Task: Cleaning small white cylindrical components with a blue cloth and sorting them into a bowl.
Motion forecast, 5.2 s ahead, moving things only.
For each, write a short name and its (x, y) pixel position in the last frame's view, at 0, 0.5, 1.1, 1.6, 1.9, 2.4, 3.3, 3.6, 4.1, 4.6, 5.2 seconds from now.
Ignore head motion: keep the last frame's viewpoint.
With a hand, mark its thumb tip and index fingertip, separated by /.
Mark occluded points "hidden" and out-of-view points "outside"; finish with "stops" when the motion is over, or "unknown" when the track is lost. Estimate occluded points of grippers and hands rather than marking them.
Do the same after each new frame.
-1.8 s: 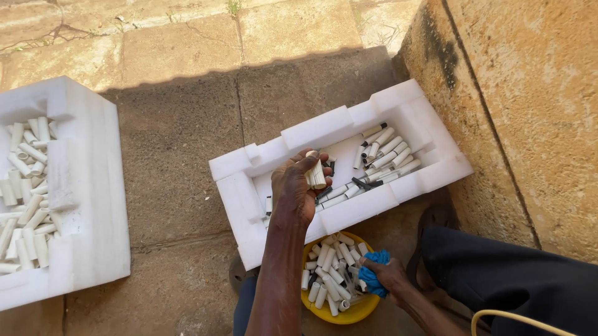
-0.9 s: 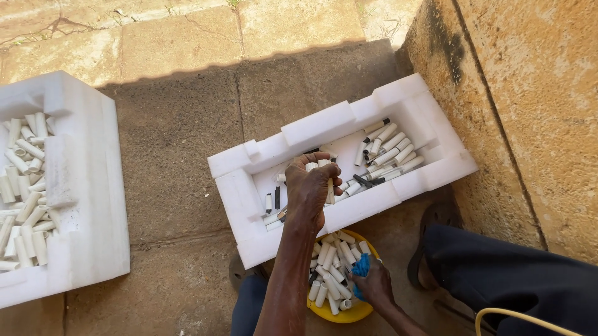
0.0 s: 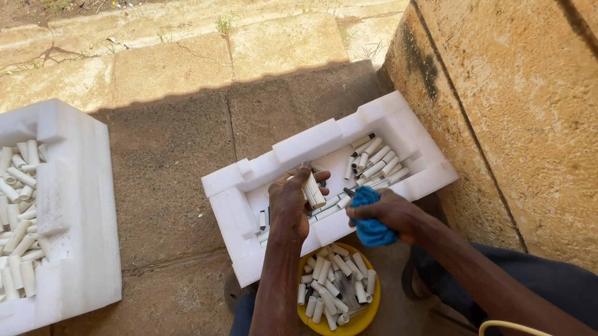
blue cloth: (370, 219) (322, 194) (330, 172) (337, 190) (329, 189) (338, 206) (362, 316) (365, 204) (340, 166) (350, 160) (352, 149)
small white tube: (314, 191) (314, 171) (316, 170) (319, 170) (312, 188) (295, 188) (348, 288) hidden hidden hidden hidden
small white tube: (307, 195) hidden hidden (307, 178) (288, 176) (270, 177) (297, 184) (307, 169) (320, 181) (328, 167) (304, 207)
left hand: (309, 165)/(311, 169) (302, 161)/(310, 178) (304, 153)/(316, 168) (335, 156)/(322, 163) (298, 153)/(296, 155) (275, 154)/(277, 156) (290, 177)/(294, 165) (320, 176)/(307, 157) (345, 180)/(334, 158) (356, 166)/(335, 137) (322, 221)/(305, 199)
right hand: (346, 214)/(363, 214) (315, 186)/(324, 194) (311, 156)/(327, 173) (330, 156)/(329, 172) (316, 169)/(320, 181) (311, 180)/(336, 193) (342, 300)/(359, 293) (345, 186)/(366, 199) (324, 160)/(341, 170) (332, 145)/(334, 156) (338, 137)/(346, 150)

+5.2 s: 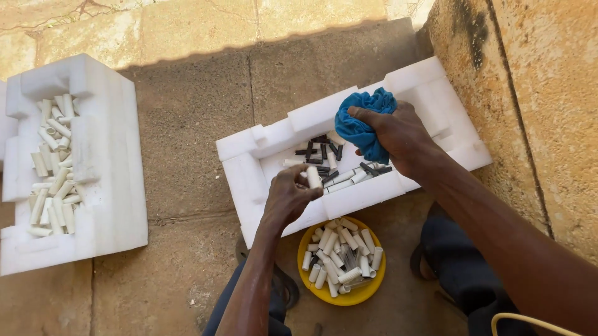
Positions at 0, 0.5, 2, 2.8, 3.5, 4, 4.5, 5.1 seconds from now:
blue cloth: (364, 121) (377, 107) (428, 97) (427, 91) (382, 110) (359, 130) (336, 150) (354, 138)
ribbed white tube: hidden hidden hidden hidden (318, 151) (302, 145) (307, 135) (310, 130)
ribbed white tube: hidden hidden hidden hidden (309, 142) (288, 135) (305, 123) (307, 119)
ribbed cream tube: hidden hidden hidden hidden (297, 142) (276, 139) (299, 117) (302, 111)
left hand: (330, 194)/(316, 169) (306, 256)/(310, 246) (324, 156)/(301, 145) (343, 141)/(345, 138) (326, 141)/(331, 153) (306, 135)/(305, 139) (318, 134)/(298, 112) (325, 126)/(307, 109)
right hand: (350, 107)/(359, 122) (359, 102)/(361, 104) (407, 88)/(404, 89) (408, 84)/(411, 87) (359, 105)/(374, 101) (343, 124)/(345, 110) (325, 157)/(314, 123) (339, 147)/(330, 117)

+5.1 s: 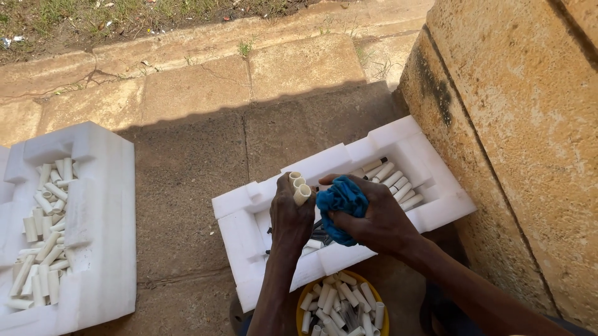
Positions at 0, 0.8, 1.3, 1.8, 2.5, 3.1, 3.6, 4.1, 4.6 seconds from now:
blue cloth: (342, 205) (364, 175) (353, 190) (352, 189) (360, 204) (355, 202) (355, 207) (365, 215) (366, 314)
ribbed white tube: (302, 194) (313, 187) (341, 195) (319, 185) (338, 194) (335, 186) (319, 186) (330, 195) (353, 296)
ribbed white tube: (299, 184) (303, 196) (333, 205) (308, 194) (327, 200) (322, 198) (311, 197) (322, 204) (312, 200)
ribbed cream tube: (294, 177) (288, 191) (320, 201) (294, 192) (315, 199) (307, 195) (299, 193) (311, 199) (297, 194)
left hand: (315, 191)/(299, 174) (317, 187)/(316, 181) (348, 204)/(346, 215) (323, 188)/(316, 171) (357, 211)/(343, 184) (350, 201)/(331, 174) (334, 194)/(311, 185) (342, 205)/(329, 212) (313, 188)/(315, 183)
right hand: (329, 214)/(320, 187) (349, 163)/(360, 171) (342, 165)/(343, 189) (338, 169)/(349, 186) (327, 169)/(340, 197) (331, 169)/(345, 190) (337, 173)/(339, 197) (341, 192)/(354, 200) (358, 294)/(366, 302)

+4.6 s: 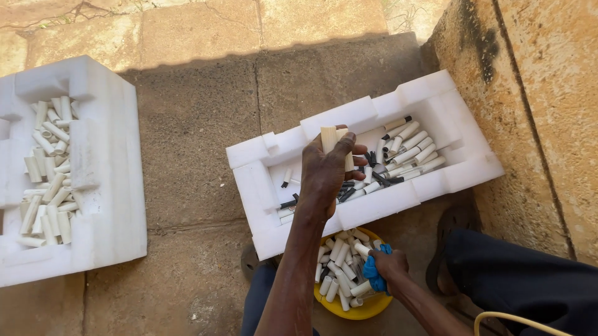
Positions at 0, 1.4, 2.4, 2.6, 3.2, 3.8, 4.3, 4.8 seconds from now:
blue cloth: (376, 268) (414, 131) (396, 136) (411, 128) (402, 148) (380, 161) (399, 152) (391, 187)
ribbed white tube: (345, 147) (398, 142) (363, 127) (363, 120) (385, 133) (359, 141) (359, 150) (355, 166)
ribbed cream tube: (329, 140) (378, 146) (348, 140) (348, 137) (349, 136) (328, 134) (323, 134) (321, 135)
left hand: (349, 133)/(348, 129) (402, 151)/(400, 141) (374, 134)/(365, 130) (372, 129)/(371, 134) (380, 130)/(363, 113) (355, 129)/(348, 122) (343, 131)/(341, 122) (336, 133)/(334, 125)
right hand: (369, 249)/(375, 257) (405, 96)/(407, 122) (387, 104)/(395, 122) (400, 97)/(411, 113) (384, 113)/(372, 132) (351, 148)/(366, 155) (374, 126)/(390, 145) (363, 167)/(380, 185)

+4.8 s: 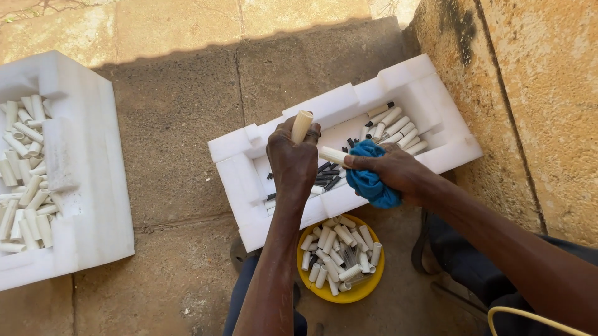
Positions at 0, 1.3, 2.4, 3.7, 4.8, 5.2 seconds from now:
blue cloth: (372, 175) (383, 270) (392, 135) (387, 127) (415, 104) (419, 102)
ribbed white tube: (335, 157) (369, 262) hidden hidden hidden hidden
ribbed cream tube: (301, 127) (331, 133) (374, 123) (329, 241) hidden hidden
left hand: (315, 124)/(313, 116) (348, 151)/(325, 113) (398, 148)/(362, 107) (342, 277)/(335, 254) (337, 155)/(339, 151) (362, 178)/(351, 167)
right hand: (344, 157)/(361, 175) (373, 263)/(382, 265) (383, 89)/(376, 124) (362, 121)/(400, 134) (391, 93)/(406, 112) (396, 92)/(407, 108)

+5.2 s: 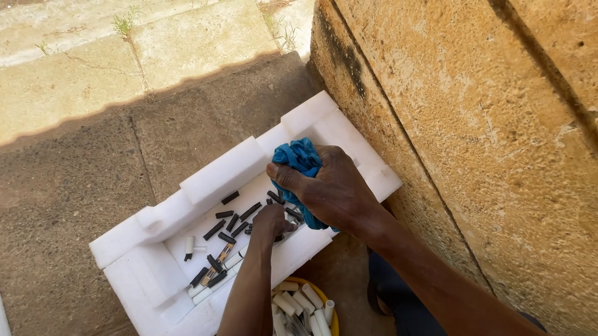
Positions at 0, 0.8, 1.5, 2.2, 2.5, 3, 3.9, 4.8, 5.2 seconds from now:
blue cloth: (299, 175) (286, 190) (242, 226) (252, 222) (231, 211) (279, 192) (270, 257) (312, 307) (282, 235)
small white tube: hidden hidden (227, 252) (245, 236) (230, 240) (244, 220) (234, 240) hidden hidden
bunch of white tubes: hidden hidden (217, 303) (233, 266) (222, 250) (232, 244) (226, 258) (240, 252) (245, 250)
left hand: (296, 229)/(284, 217) (292, 232)/(280, 235) (233, 259)/(233, 259) (266, 251)/(232, 218) (248, 241)/(235, 226) (264, 233)/(227, 193) (256, 254)/(234, 212) (225, 228)/(238, 237) (232, 222)/(248, 227)
right hand: (268, 171)/(290, 182) (254, 183)/(283, 201) (205, 230)/(248, 230) (208, 194)/(232, 219) (218, 223)/(235, 226) (246, 167)/(269, 175) (222, 266)/(256, 251) (295, 290)/(309, 294) (235, 216)/(271, 214)

